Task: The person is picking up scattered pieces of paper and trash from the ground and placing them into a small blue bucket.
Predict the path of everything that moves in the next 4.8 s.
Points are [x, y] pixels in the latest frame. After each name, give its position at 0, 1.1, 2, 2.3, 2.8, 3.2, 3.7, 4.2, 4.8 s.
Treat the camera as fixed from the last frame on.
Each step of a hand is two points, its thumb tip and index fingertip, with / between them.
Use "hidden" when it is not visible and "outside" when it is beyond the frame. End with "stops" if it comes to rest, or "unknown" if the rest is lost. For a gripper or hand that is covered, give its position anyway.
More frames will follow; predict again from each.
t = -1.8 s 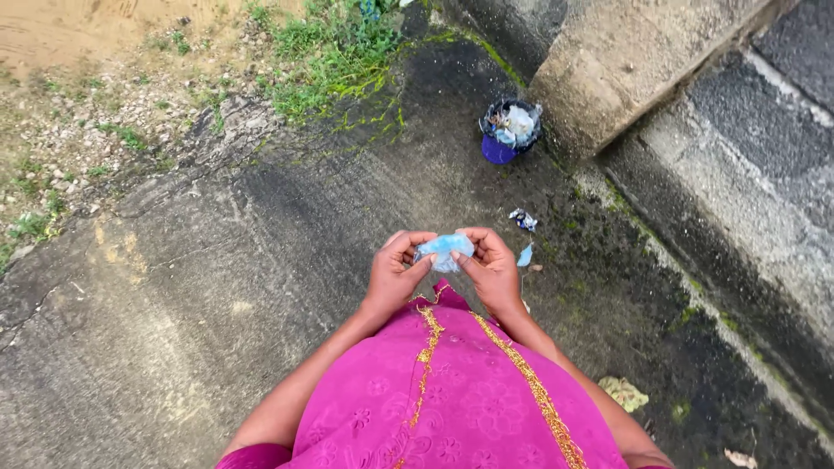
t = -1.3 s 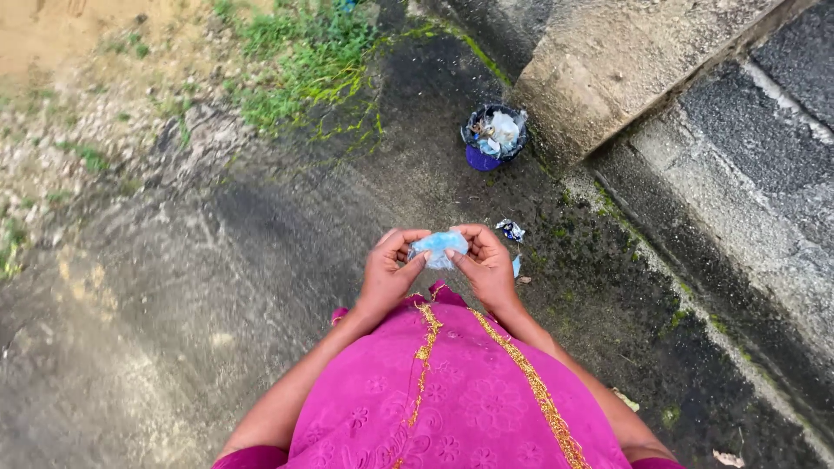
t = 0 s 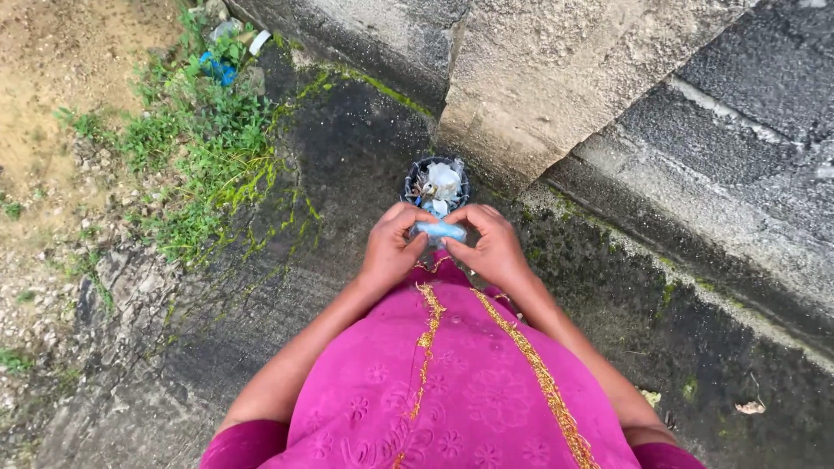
light blue paper scrap: [439, 232] [468, 216] [456, 202] stops
left hand: [425, 234]/[431, 221] [446, 122]/[459, 109] [421, 123]/[433, 111] [433, 136]/[443, 124] [503, 168]/[510, 158] [599, 213]/[600, 205] [607, 268]/[660, 260] [507, 285]/[584, 304] [518, 432]/[613, 460]
right hand: [447, 241]/[451, 223] [478, 180]/[484, 181] [460, 182]/[471, 186] [461, 189]/[465, 189] [510, 196]/[515, 192] [604, 225]/[616, 215] [610, 263]/[654, 274] [543, 275]/[586, 315] [564, 409]/outside

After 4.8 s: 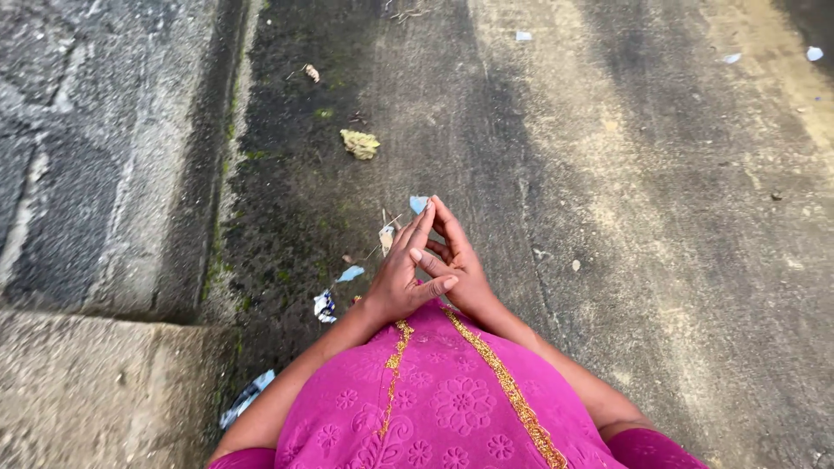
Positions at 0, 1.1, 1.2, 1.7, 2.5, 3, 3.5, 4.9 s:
left hand: [454, 281]/[427, 204] [583, 178]/[594, 118] [581, 162]/[592, 106] [590, 137]/[609, 95] [724, 114]/[733, 72] [757, 82]/[769, 52] [763, 20]/outside outside
right hand: [415, 252]/[433, 197] [562, 147]/[600, 123] [559, 133]/[598, 111] [576, 113]/[615, 101] [702, 92]/[736, 78] [736, 67]/[770, 60] [749, 6]/[780, 3] outside

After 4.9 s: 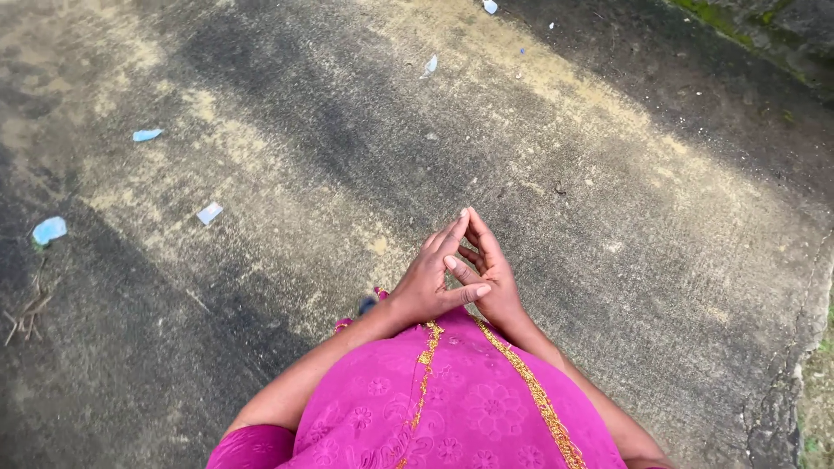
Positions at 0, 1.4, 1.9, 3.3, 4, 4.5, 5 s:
left hand: [486, 291]/[463, 211] [493, 31]/outside [541, 5]/outside outside outside outside outside
right hand: [449, 260]/[471, 209] [464, 19]/outside outside outside outside outside outside

